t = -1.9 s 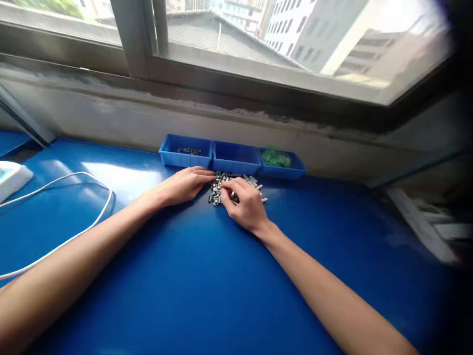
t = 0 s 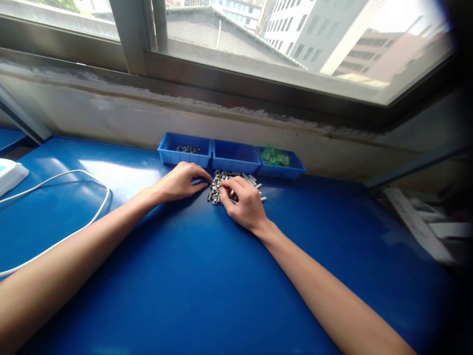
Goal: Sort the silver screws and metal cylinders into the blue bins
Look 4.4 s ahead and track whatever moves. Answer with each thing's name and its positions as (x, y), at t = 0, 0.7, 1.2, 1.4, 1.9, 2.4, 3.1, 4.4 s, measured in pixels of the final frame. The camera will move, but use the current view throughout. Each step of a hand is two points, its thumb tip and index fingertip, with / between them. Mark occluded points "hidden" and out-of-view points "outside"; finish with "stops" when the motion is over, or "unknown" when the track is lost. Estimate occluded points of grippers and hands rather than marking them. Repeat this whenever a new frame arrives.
small silver screw: (210, 183) (205, 182) (207, 180) (204, 179) (197, 150) hidden hidden hidden
small silver screw: hidden hidden hidden hidden hidden hidden (208, 181) (216, 175)
left hand: (206, 183)/(212, 183) (204, 182)/(208, 182) (203, 181)/(208, 180) (203, 181)/(208, 179) (200, 149)/(195, 143) (207, 179)/(213, 174) (204, 181)/(211, 180) (220, 178)/(215, 174)
right hand: (224, 189)/(219, 189) (224, 189)/(218, 189) (224, 190)/(218, 190) (224, 190)/(218, 189) (225, 189)/(220, 189) (223, 187)/(220, 185) (234, 192)/(227, 192) (217, 176)/(217, 173)

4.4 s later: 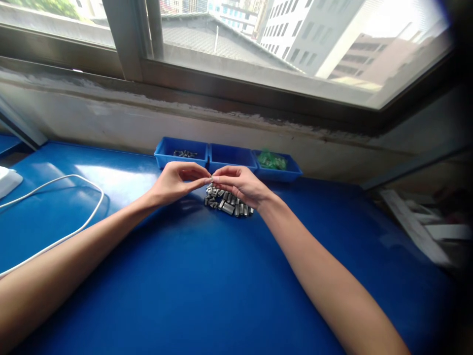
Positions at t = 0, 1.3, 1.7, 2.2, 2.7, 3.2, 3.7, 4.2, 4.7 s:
small silver screw: (211, 179) (195, 154) hidden hidden hidden hidden hidden hidden hidden
small silver screw: hidden hidden hidden (207, 188) (207, 179) (190, 153) hidden hidden hidden
left hand: (215, 183)/(211, 179) (192, 155)/(194, 155) (199, 161)/(202, 159) (205, 188)/(208, 187) (207, 180)/(205, 181) (188, 154)/(189, 154) (204, 186)/(210, 188) (204, 190)/(213, 189) (213, 179)/(209, 178)
right hand: (212, 181)/(213, 177) (226, 189)/(220, 187) (221, 188)/(218, 187) (224, 185)/(222, 185) stops

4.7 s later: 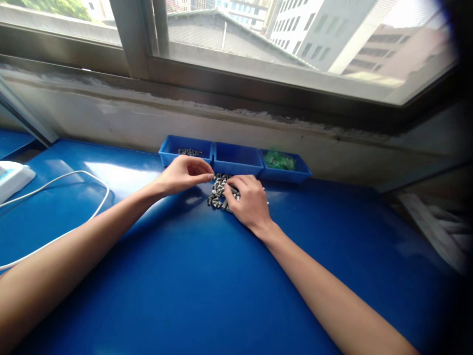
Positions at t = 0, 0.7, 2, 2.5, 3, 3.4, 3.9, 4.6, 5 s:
small silver screw: hidden hidden hidden hidden hidden (209, 184) (211, 169) hidden hidden
left hand: (217, 178)/(213, 177) (211, 177)/(218, 175) (196, 144)/(191, 139) (212, 175)/(221, 173) (210, 188)/(216, 185) (208, 184)/(211, 185) (215, 167)/(209, 171) (210, 178)/(222, 172) (206, 181)/(223, 170)
right hand: (228, 185)/(225, 186) (228, 185)/(224, 186) (227, 185)/(225, 187) (227, 185)/(224, 186) (227, 186)/(224, 187) (227, 185)/(224, 187) (227, 185)/(224, 187) (229, 185)/(225, 182) (229, 188)/(222, 175)

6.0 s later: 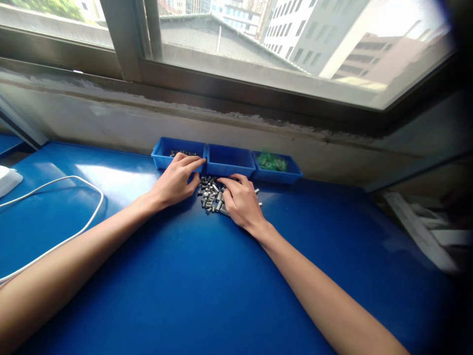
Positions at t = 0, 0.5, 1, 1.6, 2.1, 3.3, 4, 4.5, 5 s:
small silver screw: hidden hidden (203, 182) (201, 162) hidden hidden hidden hidden hidden
left hand: (199, 173)/(208, 160) (196, 187)/(209, 179) (202, 183)/(204, 183) (205, 158)/(200, 162) (202, 180)/(204, 178) (212, 175)/(206, 180) (194, 149)/(193, 141) (198, 181)/(206, 178) (208, 180)/(209, 180)

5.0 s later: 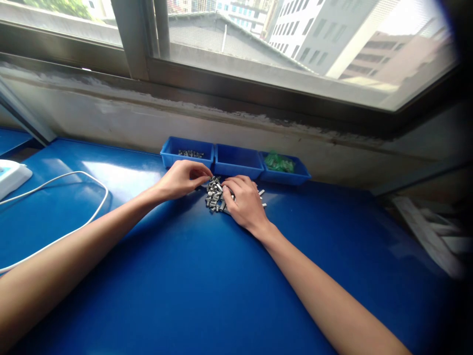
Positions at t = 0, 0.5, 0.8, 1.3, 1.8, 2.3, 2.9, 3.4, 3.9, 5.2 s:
small silver screw: (211, 178) (209, 165) (207, 158) (200, 153) hidden hidden hidden hidden hidden hidden
left hand: (212, 179)/(213, 179) (210, 162)/(208, 164) (207, 155)/(204, 156) (197, 150)/(194, 138) (198, 145)/(198, 125) (205, 162)/(211, 157) (205, 179)/(216, 176) (207, 184)/(213, 177) (204, 181)/(206, 183) (205, 190)/(221, 187)

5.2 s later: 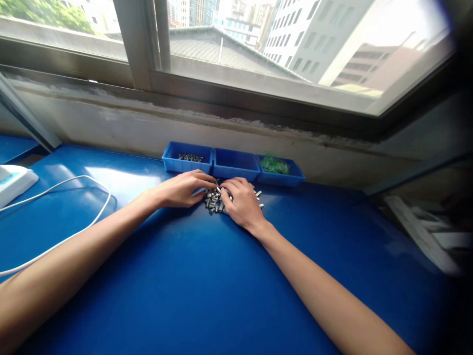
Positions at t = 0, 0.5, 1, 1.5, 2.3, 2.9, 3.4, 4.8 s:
small silver screw: hidden (207, 184) (208, 183) (194, 150) hidden hidden hidden hidden
small silver screw: hidden hidden hidden hidden hidden (209, 172) (201, 156) hidden
left hand: (205, 192)/(220, 189) (206, 187)/(209, 187) (209, 186)/(208, 185) (195, 150)/(194, 148) (205, 188)/(211, 187) (211, 175)/(210, 170) (202, 155)/(202, 154) (214, 178)/(213, 178)

